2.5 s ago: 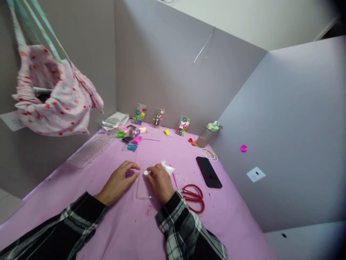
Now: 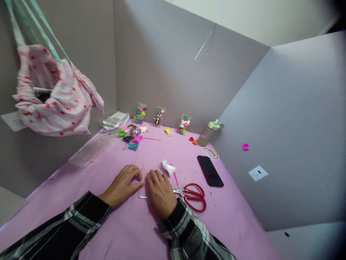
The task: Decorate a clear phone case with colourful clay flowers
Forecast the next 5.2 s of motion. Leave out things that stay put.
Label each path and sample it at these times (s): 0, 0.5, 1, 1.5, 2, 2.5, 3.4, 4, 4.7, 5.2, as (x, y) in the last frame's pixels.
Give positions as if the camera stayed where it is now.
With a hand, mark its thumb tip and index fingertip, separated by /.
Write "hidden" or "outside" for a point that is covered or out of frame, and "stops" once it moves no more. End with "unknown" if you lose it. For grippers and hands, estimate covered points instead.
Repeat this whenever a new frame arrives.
left hand: (142, 182)/(141, 181) (142, 182)/(141, 181) (142, 182)/(141, 181) (142, 182)/(141, 182) (142, 180)/(142, 178) (141, 179)/(152, 174) (144, 177)/(149, 168) stops
right hand: (151, 185)/(146, 175) (155, 181)/(147, 174) (157, 182)/(147, 176) (154, 183)/(147, 168) (159, 179)/(152, 165) (164, 175)/(159, 162) (154, 181)/(147, 171) (155, 178)/(149, 168) (152, 184)/(142, 168) (153, 182)/(143, 169)

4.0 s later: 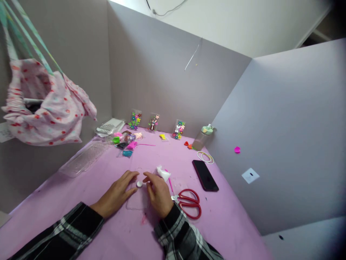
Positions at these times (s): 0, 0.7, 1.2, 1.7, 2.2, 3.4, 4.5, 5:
right hand: (149, 185)/(142, 175) (145, 191)/(135, 175) (146, 189)/(136, 176) (148, 188)/(139, 175) (145, 191)/(136, 174) (147, 189)/(139, 174) (146, 188)/(140, 174) (165, 178)/(163, 164)

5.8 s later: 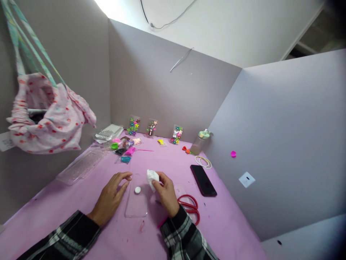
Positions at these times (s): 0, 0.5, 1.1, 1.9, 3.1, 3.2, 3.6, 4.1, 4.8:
white clay packet: (152, 178) (155, 176) (155, 176) (159, 175) stops
black clay packet: (121, 152) (121, 152) (121, 152) (121, 152) (121, 152) (121, 152) (121, 152) (119, 152) (148, 177)
left hand: (128, 182)/(131, 174) (136, 192)/(141, 185) (133, 188)/(139, 179) (135, 189)/(138, 181) (136, 196)/(137, 182) (136, 196)/(136, 181) (119, 155)/(118, 153) (120, 155)/(115, 152) (139, 176)/(142, 171)
right hand: (152, 181)/(150, 175) (156, 179)/(153, 173) (156, 179)/(153, 173) (160, 178)/(159, 171) (141, 197)/(133, 181) (142, 194)/(135, 180) (144, 186)/(140, 187) (144, 186)/(140, 185) (149, 181)/(145, 180)

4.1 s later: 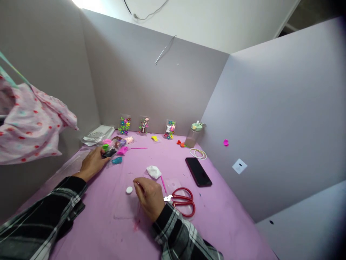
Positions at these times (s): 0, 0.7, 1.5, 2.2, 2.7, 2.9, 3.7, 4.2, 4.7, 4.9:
black clay packet: (109, 153) (138, 176) (135, 185) (133, 199) (135, 182) (141, 180) (141, 183) (141, 179) (140, 185) (141, 185)
left hand: (111, 156)/(105, 154) (127, 176)/(130, 171) (127, 179)/(131, 179) (130, 183)/(132, 186) (127, 179)/(129, 179) (128, 178)/(130, 179) (133, 183)/(135, 182) (130, 176)/(134, 174) (132, 182)/(132, 177) (133, 182)/(133, 182)
right hand: (135, 185)/(131, 185) (140, 179)/(136, 179) (136, 182)/(132, 176) (137, 183)/(136, 187) (141, 179)/(136, 174) (138, 182)/(138, 174) (140, 188)/(137, 172) (139, 183)/(140, 171) (131, 190)/(133, 175) (136, 187)/(134, 180)

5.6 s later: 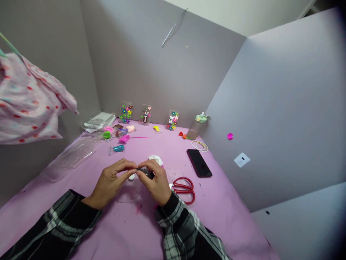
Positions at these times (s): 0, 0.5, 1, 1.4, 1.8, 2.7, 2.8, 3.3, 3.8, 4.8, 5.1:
black clay packet: (146, 173) (148, 172) (150, 177) stops
left hand: (137, 171)/(138, 170) (135, 173)/(138, 173) (132, 165)/(135, 165) (129, 164)/(130, 163) (129, 163)/(131, 160) (127, 160)/(129, 161) (128, 161)/(130, 160) (126, 159)/(127, 165) (131, 164)/(128, 163) (127, 160)/(126, 162) (128, 161)/(126, 162)
right hand: (139, 171)/(137, 169) (139, 170)/(138, 173) (144, 166)/(140, 166) stops

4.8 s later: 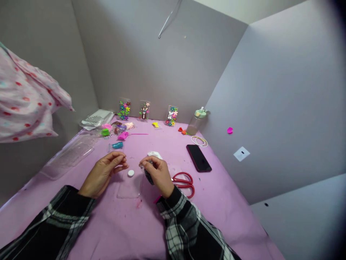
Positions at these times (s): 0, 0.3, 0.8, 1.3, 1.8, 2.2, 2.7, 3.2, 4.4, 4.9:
black clay packet: (148, 175) (148, 175) (148, 175) (148, 175) (149, 175) (148, 175) (148, 176) (149, 175) (140, 169) (139, 172)
left hand: (125, 156)/(125, 158) (126, 157)/(125, 159) (127, 158)/(127, 154) (128, 163)/(128, 162) (130, 170)/(132, 172) (131, 170)/(132, 172) (131, 171)/(132, 172) (131, 169)/(131, 170) (133, 168)/(136, 166) (132, 168)/(133, 169)
right hand: (142, 161)/(140, 166) (142, 161)/(140, 166) (143, 162)/(140, 166) (143, 162)/(141, 166) (143, 161)/(140, 166) (143, 162)/(140, 166) (142, 162)/(140, 166) (143, 162)/(140, 166) (138, 171)/(134, 159) (134, 174)/(133, 168)

